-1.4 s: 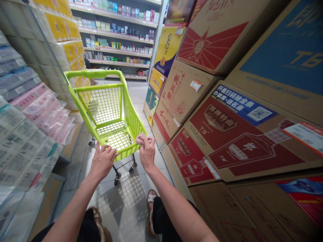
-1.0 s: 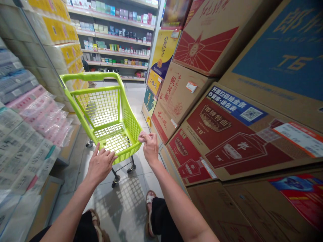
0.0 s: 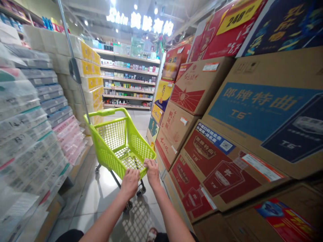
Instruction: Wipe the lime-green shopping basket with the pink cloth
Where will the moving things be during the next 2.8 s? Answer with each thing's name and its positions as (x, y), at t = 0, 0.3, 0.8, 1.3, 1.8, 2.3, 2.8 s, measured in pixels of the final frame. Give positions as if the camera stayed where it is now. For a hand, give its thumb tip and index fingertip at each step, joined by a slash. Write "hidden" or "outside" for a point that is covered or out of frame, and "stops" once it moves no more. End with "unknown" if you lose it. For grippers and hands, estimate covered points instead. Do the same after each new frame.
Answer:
lime-green shopping cart: (119, 145) (121, 150) (124, 150) (119, 151) (118, 151) (117, 154) (118, 155)
pink cloth: (147, 163) (148, 172) (158, 167) (155, 170) (152, 173) (156, 176) (156, 176)
left hand: (139, 177)/(140, 175) (140, 186)/(139, 178) (138, 169)/(134, 167) (124, 161)/(118, 163) (127, 165)/(121, 167) (128, 167)/(122, 168) (129, 168)/(123, 168)
right hand: (148, 165)/(143, 164) (150, 175)/(145, 174) (159, 169)/(154, 169) unknown

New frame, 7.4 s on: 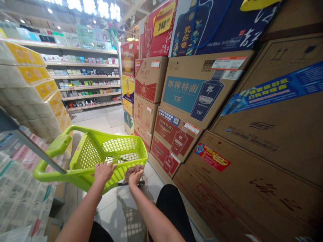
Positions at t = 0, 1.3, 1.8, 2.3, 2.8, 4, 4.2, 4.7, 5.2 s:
lime-green shopping cart: (101, 159) (104, 161) (104, 160) (106, 162) (108, 160) (108, 162) (109, 159) stops
pink cloth: (130, 174) (132, 168) (128, 172) (128, 170) (130, 161) (129, 167) (125, 170) (126, 173) (126, 175)
left hand: (116, 163)/(111, 166) (121, 164)/(118, 164) (111, 168)/(105, 171) (117, 166)/(109, 171) stops
right hand: (136, 169)/(137, 166) (135, 160)/(136, 158) (132, 165)/(133, 161) (131, 166)/(132, 161) (130, 166)/(131, 160) (126, 171)/(127, 164) (127, 172)/(125, 166) unknown

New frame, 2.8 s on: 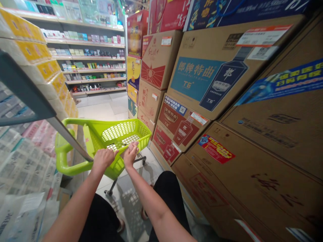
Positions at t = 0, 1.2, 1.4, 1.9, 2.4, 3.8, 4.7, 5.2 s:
pink cloth: (131, 148) (130, 153) (126, 155) (127, 158) (127, 160) hidden (129, 143) (123, 146)
left hand: (118, 151)/(111, 156) (119, 151)/(111, 156) (119, 151)/(111, 156) (119, 150)/(111, 155) (120, 151)/(111, 156) (121, 151)/(112, 156) (120, 152)/(112, 156) (113, 164)/(115, 156)
right hand: (131, 152)/(132, 146) (127, 157)/(128, 150) (128, 157)/(127, 152) unknown

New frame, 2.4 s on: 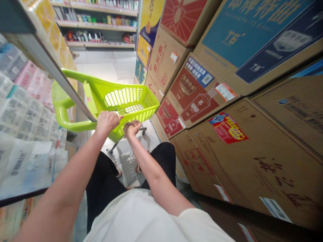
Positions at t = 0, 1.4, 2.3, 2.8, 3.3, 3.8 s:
pink cloth: (130, 126) hidden (134, 109) (128, 112) (127, 112) (110, 118)
left hand: (124, 116)/(114, 119) (125, 116)/(116, 120) (124, 116)/(115, 120) (117, 127)/(119, 119) (99, 122)/(95, 118) (102, 126)/(97, 119)

